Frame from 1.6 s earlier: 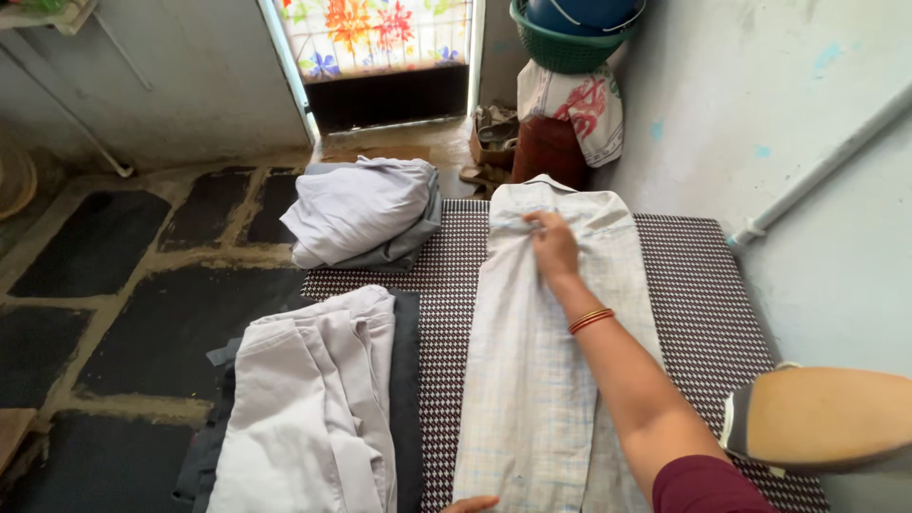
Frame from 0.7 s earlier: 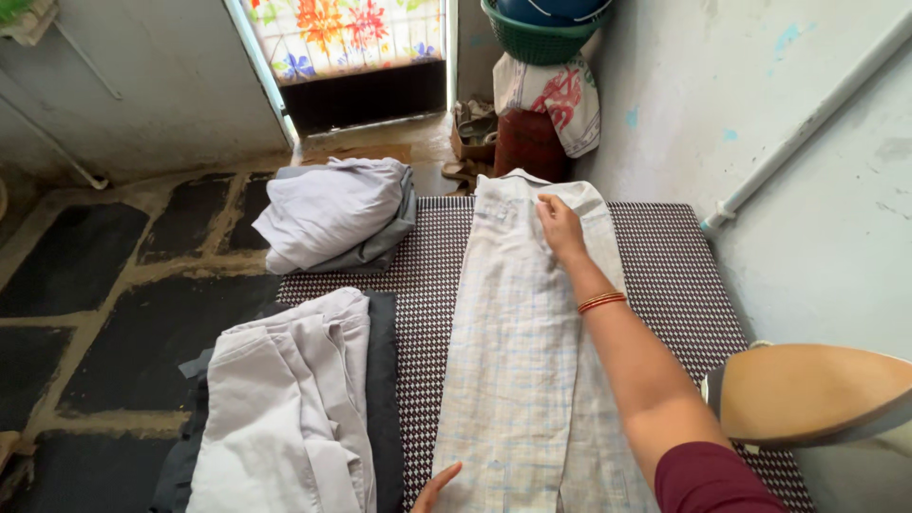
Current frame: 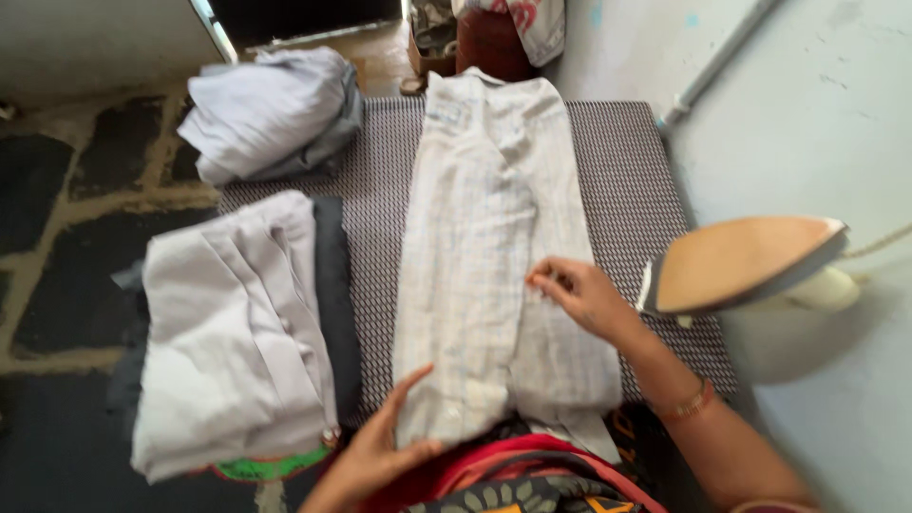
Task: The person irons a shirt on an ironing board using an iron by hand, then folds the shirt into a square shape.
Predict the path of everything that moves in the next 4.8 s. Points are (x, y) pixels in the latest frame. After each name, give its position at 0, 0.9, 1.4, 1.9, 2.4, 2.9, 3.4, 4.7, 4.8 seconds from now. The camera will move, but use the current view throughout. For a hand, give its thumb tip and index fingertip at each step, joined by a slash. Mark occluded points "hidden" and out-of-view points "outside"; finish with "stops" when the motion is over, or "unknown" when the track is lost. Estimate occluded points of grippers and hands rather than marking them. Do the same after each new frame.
pale checked shirt: (492, 249) (503, 295) (489, 255) (484, 243) (489, 240) (491, 248) (498, 253) (510, 284) (512, 281)
left hand: (436, 450)/(426, 372) (409, 451)/(411, 412) (425, 194)/(395, 185) (454, 147)/(442, 147) (444, 112)/(432, 100) (443, 163)/(408, 153) (446, 297)/(405, 252) (546, 439)/(532, 418) (551, 418)/(553, 377)
right hand: (534, 284)/(530, 278) (575, 409)/(561, 397) (544, 194)/(585, 162) (522, 145)/(530, 138) (525, 113)/(540, 110) (523, 160)/(568, 122) (547, 292)/(572, 227) (550, 422)/(554, 408) (631, 373)/(624, 370)

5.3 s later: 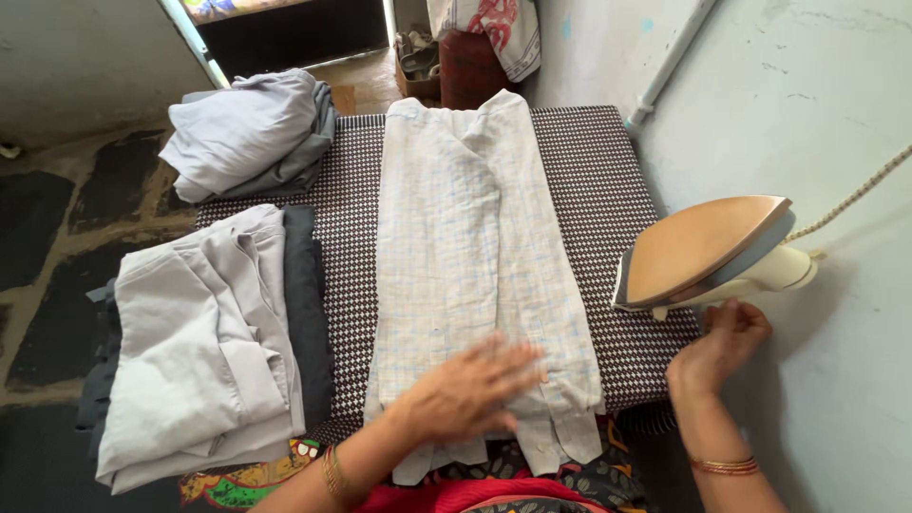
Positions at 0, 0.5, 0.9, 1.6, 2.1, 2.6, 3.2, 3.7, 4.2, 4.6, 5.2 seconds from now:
cream electric iron: (712, 256) (694, 252) (508, 291) (474, 237) (486, 161) (539, 265) (527, 145) (547, 190) (574, 297) (441, 295) (420, 152)
left hand: (521, 442)/(545, 383) (513, 428)/(532, 367) (496, 413)/(525, 384) (495, 412)/(526, 383) (489, 419)/(527, 390) (485, 420)/(524, 392) (484, 418)/(522, 390) (486, 412)/(524, 390) (489, 412)/(522, 393) (482, 416)/(522, 394) (495, 412)/(525, 389)
right hand: (734, 301)/(740, 305) (721, 260)/(717, 260) (523, 271)/(538, 266) (500, 218)/(473, 183) (508, 146)/(477, 96) (573, 257)/(540, 203) (553, 125)/(534, 82) (576, 178)/(555, 128) (618, 294)/(581, 236) (460, 283)/(428, 251) (440, 127)/(399, 98)

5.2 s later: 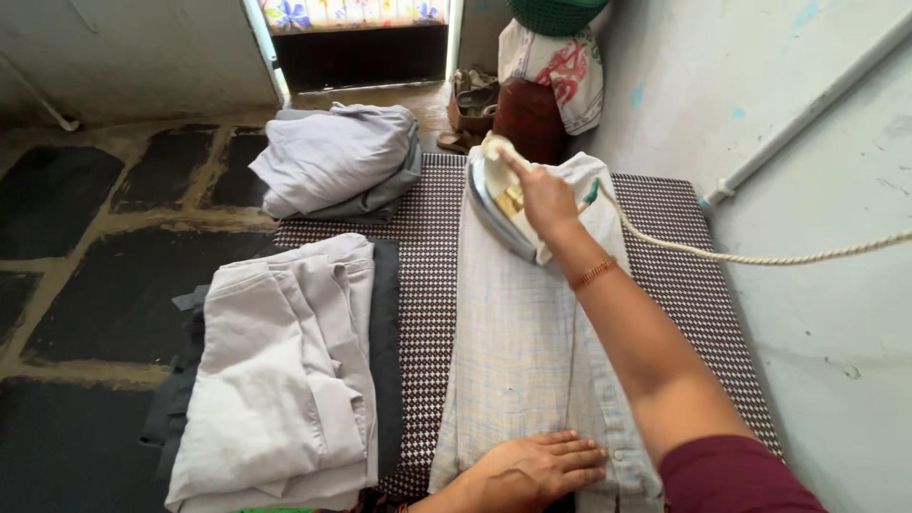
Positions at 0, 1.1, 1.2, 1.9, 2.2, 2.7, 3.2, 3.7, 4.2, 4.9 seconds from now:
pale checked shirt: (539, 321) (539, 321) (539, 321) (539, 321) (539, 321) (539, 321) (539, 321) (539, 321) (539, 321) (557, 325)
cream electric iron: (506, 202) (587, 192) (594, 206) (685, 412) (617, 414) (560, 391) (696, 401) (758, 309) (768, 316) (783, 327)
left hand: (571, 486)/(605, 467) (556, 490)/(603, 469) (553, 493)/(603, 471) (565, 494)/(607, 479) (564, 507)/(608, 493) (562, 512)/(606, 495) (565, 509)/(603, 497) (574, 504)/(599, 487) (577, 501)/(605, 484) (479, 449)/(455, 438)
right hand: (531, 183)/(498, 150) (614, 178)/(597, 139) (621, 191)/(603, 149) (726, 399)/(688, 339) (646, 389)/(607, 350) (572, 352)/(519, 328) (725, 393)/(718, 367) (734, 332)/(764, 327) (729, 345)/(742, 327) (636, 462)/(663, 452)

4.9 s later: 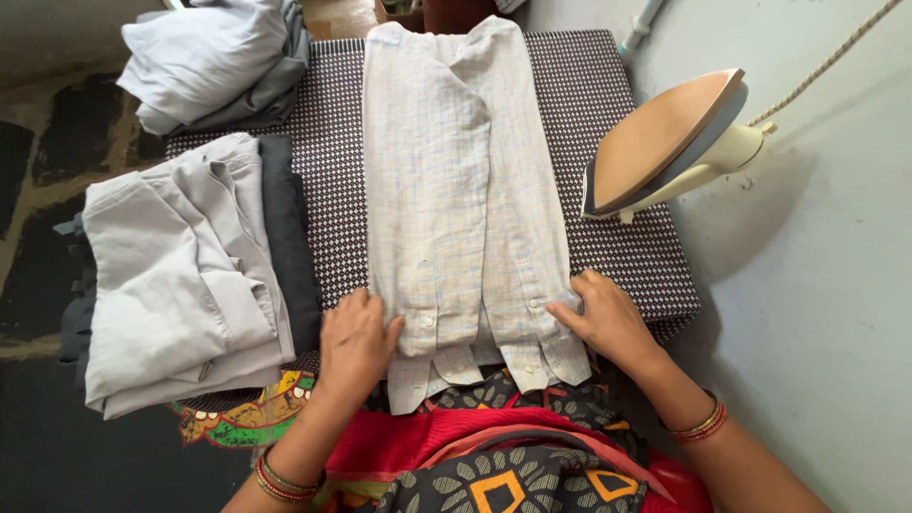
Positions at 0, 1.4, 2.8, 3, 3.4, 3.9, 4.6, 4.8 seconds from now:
pale checked shirt: (463, 197) (467, 203) (462, 168) (457, 166) stops
left hand: (402, 323)/(378, 317) (355, 379)/(400, 324) (417, 245)/(398, 220) (412, 235)/(419, 222) (378, 200)/(400, 218) (383, 194)/(404, 210) (410, 246)/(406, 211) (414, 244)/(409, 210)
right hand: (549, 308)/(578, 295) (613, 377)/(557, 320) (534, 240)/(539, 209) (537, 241)/(536, 208) (541, 241)/(566, 184) (408, 302)/(385, 286) (491, 237)/(485, 226) (452, 300)/(468, 288)

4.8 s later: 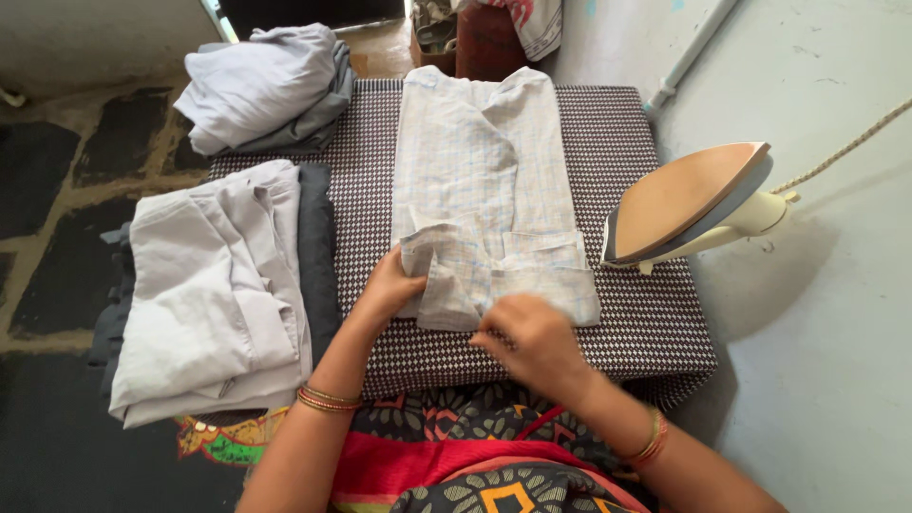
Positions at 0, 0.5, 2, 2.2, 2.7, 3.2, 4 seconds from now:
pale checked shirt: (484, 202) (489, 208) (484, 208) (487, 203) (493, 211) (493, 230) (477, 177)
left hand: (438, 277)/(435, 244) (435, 250)/(429, 244) (439, 262)/(436, 251) (431, 260)/(429, 256) (417, 305)/(426, 293) (416, 344)/(424, 334) (415, 171)/(414, 167)
right hand: (477, 335)/(493, 325) (464, 318)/(464, 294) (558, 287)/(560, 276) (562, 289)/(585, 247) (589, 296)/(587, 276) (598, 337)/(587, 312) (565, 169)/(565, 157)

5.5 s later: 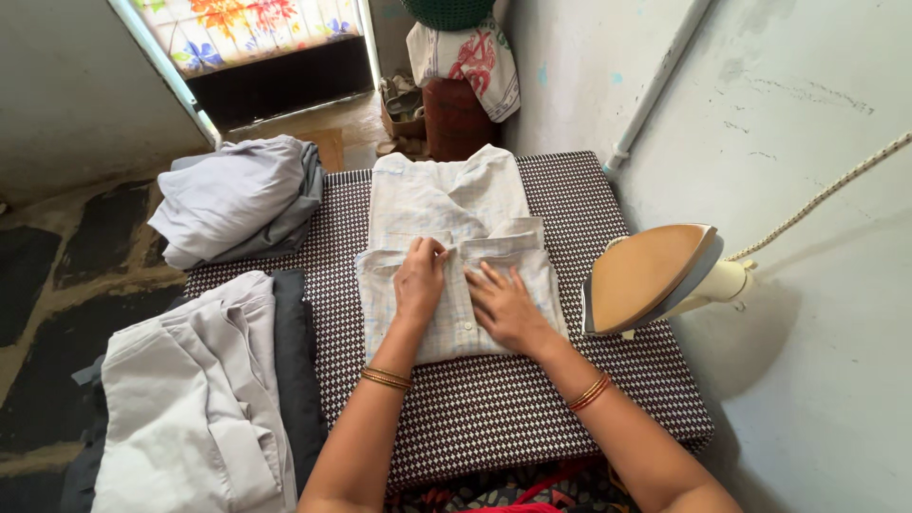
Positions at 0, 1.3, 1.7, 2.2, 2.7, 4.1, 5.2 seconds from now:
pale checked shirt: (456, 254) (447, 262) (450, 254) (459, 339) (456, 372) (451, 323) (447, 310)
left hand: (446, 253)/(440, 254) (404, 390)/(387, 335) (396, 342)/(421, 311) (403, 470)/(432, 431) (430, 500)/(434, 459) (410, 211)/(387, 204) (404, 182)/(399, 189)
right hand: (470, 306)/(461, 284) (526, 360)/(508, 330) (527, 306)/(494, 292) (573, 442)/(524, 413) (543, 486)/(518, 437) (460, 192)/(489, 162) (465, 176)/(473, 169)

